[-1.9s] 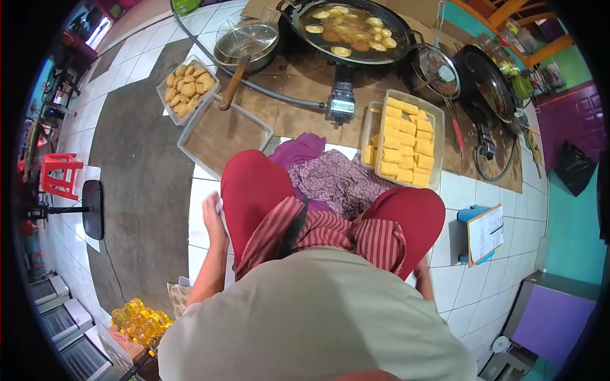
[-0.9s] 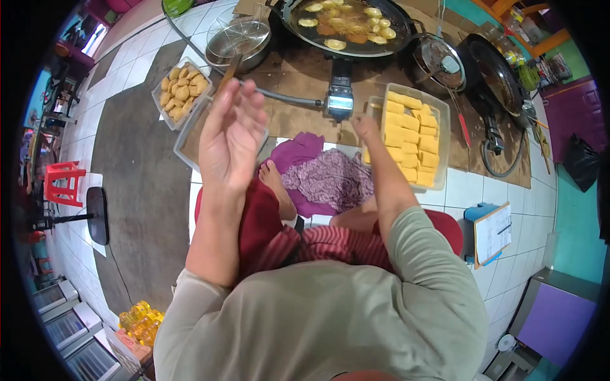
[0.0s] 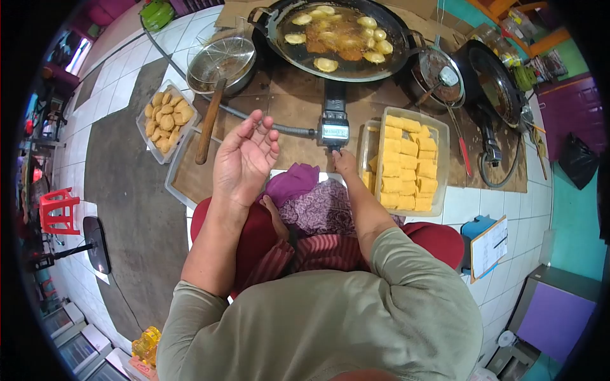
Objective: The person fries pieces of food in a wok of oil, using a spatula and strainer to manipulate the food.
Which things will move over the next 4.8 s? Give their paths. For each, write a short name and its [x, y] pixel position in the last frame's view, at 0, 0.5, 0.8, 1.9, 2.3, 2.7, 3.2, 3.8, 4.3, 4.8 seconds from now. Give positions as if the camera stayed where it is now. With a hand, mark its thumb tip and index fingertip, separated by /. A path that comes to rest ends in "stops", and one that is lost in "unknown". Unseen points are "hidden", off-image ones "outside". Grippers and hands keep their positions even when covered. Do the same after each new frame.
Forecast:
wire skimmer strainer with wooden handle: [221, 74] [221, 74] [221, 74] [221, 74] [221, 74] [223, 68] [206, 61] outside outside [257, 1]
metal spatula with wooden handle: [434, 89] [434, 89] [435, 87] [425, 45] [383, 53] [379, 79] [347, 65] [410, 46] [385, 35] [350, 31]
batch of pale yellow frying pastries: [339, 38] [339, 38] [339, 38] [339, 38] [339, 38] [329, 33] [333, 30] [346, 35] [331, 25] [324, 27]
left hand: [247, 123]/[258, 114] [232, 128]/[242, 117] [245, 117]/[254, 110] [225, 116]/[237, 108] [178, 134]/[181, 132] [202, 121]/[215, 126] [187, 128]/[189, 134] [227, 84]/[226, 75] [249, 77]/[246, 66] [243, 82]/[239, 70]
right hand: [333, 150]/[337, 156] [412, 109]/[421, 99] [416, 105]/[425, 96] [439, 70]/[442, 62] [396, 75]/[394, 65] [425, 118]/[413, 98] [371, 96]/[365, 79] [428, 63]/[430, 58] [384, 40]/[388, 40] [365, 44]/[363, 36]

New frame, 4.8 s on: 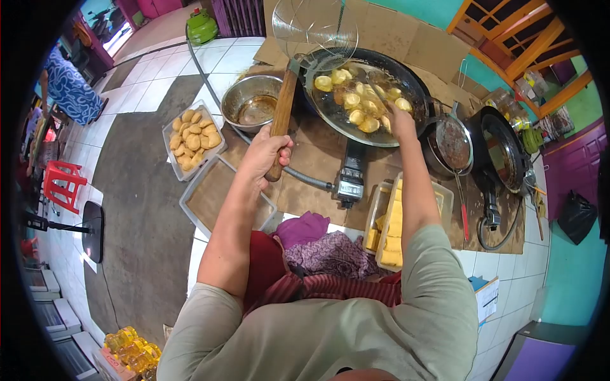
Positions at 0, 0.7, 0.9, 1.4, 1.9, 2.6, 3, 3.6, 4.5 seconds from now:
wire skimmer strainer with wooden handle: [303, 50] [309, 63] [309, 62] [307, 61] [312, 59] [317, 60] [316, 59] [307, 62] [322, 84]
metal spatula with wooden handle: [379, 95] [393, 133] [388, 137] [402, 166] [374, 132] [421, 106] [406, 121] [392, 130] [424, 114]
batch of pale yellow frying pastries: [364, 99] [361, 106] [361, 111] [380, 137] [368, 103] [376, 104] [366, 101] [365, 105] [372, 101]
left hand: [289, 139]/[286, 126] [294, 149]/[289, 139] [292, 149]/[288, 142] [291, 151]/[286, 146] [295, 153]/[290, 144] [301, 148]/[297, 136] [301, 147]/[297, 139] [293, 151]/[290, 138] [319, 142]/[321, 139]
right hand: [392, 114]/[391, 105] [403, 150]/[405, 147] [398, 162]/[402, 153] [435, 206]/[427, 188] [389, 160]/[385, 147] [421, 124]/[424, 115] [411, 130]/[415, 128] [399, 154]/[402, 143] [432, 130]/[434, 126]

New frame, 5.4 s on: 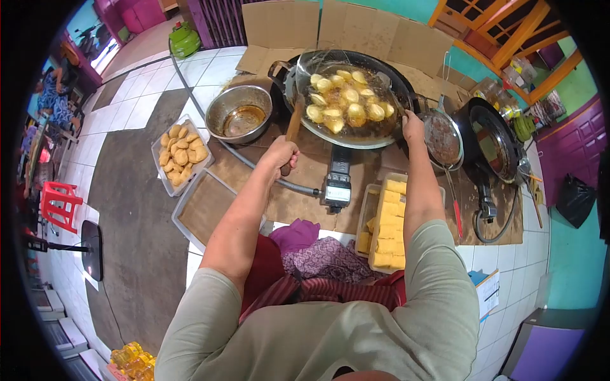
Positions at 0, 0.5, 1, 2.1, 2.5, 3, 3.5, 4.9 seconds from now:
wire skimmer strainer with wooden handle: [311, 88] [305, 93] [325, 102] [339, 122] [332, 112] [338, 120] [343, 131] [349, 135]
metal spatula with wooden handle: [397, 103] [410, 107] [394, 111] [405, 115] [393, 108] [413, 114] [408, 116] [394, 159]
batch of pale yellow frying pastries: [347, 99] [347, 99] [356, 112] [358, 117] [354, 105] [357, 110] [351, 118] [352, 120]
left hand: [295, 150]/[295, 144] [284, 152]/[285, 147] [294, 146]/[294, 150] [336, 162]/[338, 166] [326, 156]/[326, 158] [322, 168]/[323, 170] [340, 171]/[342, 173] [338, 172]/[341, 172]
right hand: [404, 116]/[407, 110] [419, 132]/[423, 126] [410, 140]/[413, 130] [414, 144]/[418, 135] [403, 120]/[406, 116] [423, 140]/[425, 133] [423, 127]/[424, 125] [420, 207]/[415, 189]

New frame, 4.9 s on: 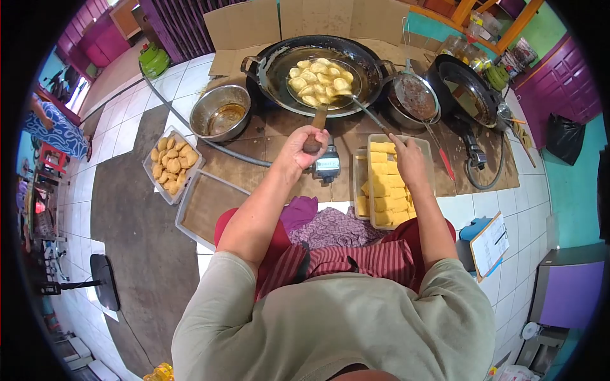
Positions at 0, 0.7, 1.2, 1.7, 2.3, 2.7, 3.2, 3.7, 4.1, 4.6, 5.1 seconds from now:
wire skimmer strainer with wooden handle: [322, 97] [315, 98] [315, 98] [312, 100] [307, 97] stops
metal spatula with wooden handle: [369, 113] [336, 104] [341, 106] [338, 102] [324, 85] [321, 86] [306, 76] [325, 71] [331, 79] [345, 64] [334, 66]
batch of pale yellow frying pastries: [320, 81] [316, 82] [317, 82] [313, 84] [306, 83] stops
right hand: [403, 151]/[394, 136] [369, 143]/[368, 128] [366, 150]/[367, 135] [368, 147]/[367, 132] [349, 104]/[350, 95] [351, 102]/[351, 95] [334, 85]/[323, 81] [364, 89]/[350, 80] [360, 101]/[353, 90] [357, 73]/[361, 70] [354, 86]/[357, 79]

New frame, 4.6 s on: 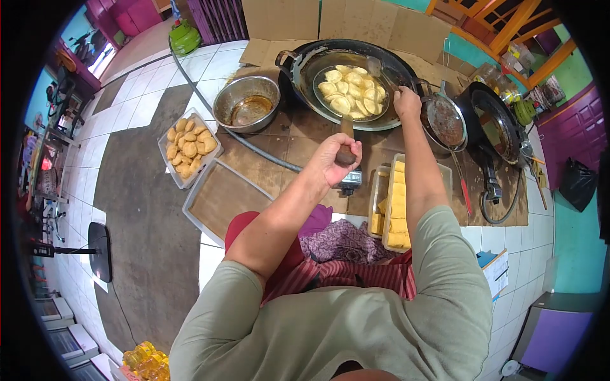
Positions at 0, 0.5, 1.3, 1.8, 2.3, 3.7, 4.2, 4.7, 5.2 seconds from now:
metal spatula with wooden handle: [387, 79] [376, 79] [376, 72] [376, 77] [373, 89] [372, 114] [367, 99] [368, 98] [367, 131]
right hand: [398, 91]/[402, 87] [394, 105]/[397, 97] [391, 98]/[394, 92] [394, 101]/[396, 94] [398, 115]/[390, 104] [400, 159]/[393, 144] [386, 137]/[384, 124] [388, 133]/[389, 122] [392, 178]/[394, 166]

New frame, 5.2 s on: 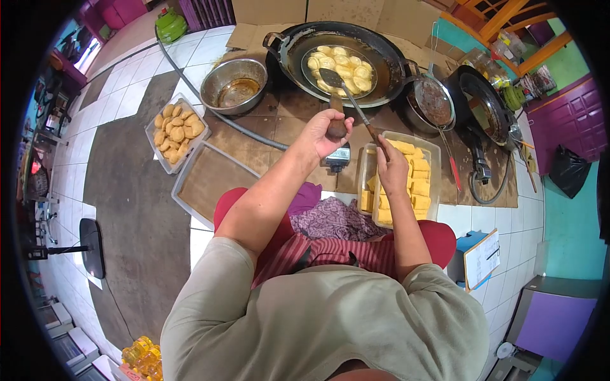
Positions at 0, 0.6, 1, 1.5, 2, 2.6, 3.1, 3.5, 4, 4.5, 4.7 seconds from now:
metal spatula with wooden handle: [355, 104] [356, 98] [356, 99] [354, 98] [358, 98] [358, 102] [438, 125] [429, 118] stops
left hand: [343, 115]/[343, 117] [345, 116]/[346, 117] [344, 117]/[345, 118] [343, 116]/[344, 117] [343, 116]/[344, 117] [347, 119]/[350, 120] [344, 124]/[350, 128] [342, 141]/[347, 146] [363, 348]/[378, 332] [311, 355]/[312, 349] [306, 349]/[308, 342]
right hand: [381, 149]/[382, 138] [382, 145]/[383, 131] [379, 134]/[380, 123] [385, 117]/[382, 115] [387, 119]/[381, 118] [386, 148]/[388, 135] [437, 135]/[434, 136] [431, 139]/[440, 137] [478, 263]/[491, 233] [367, 363]/[361, 359] [354, 349]/[350, 346]

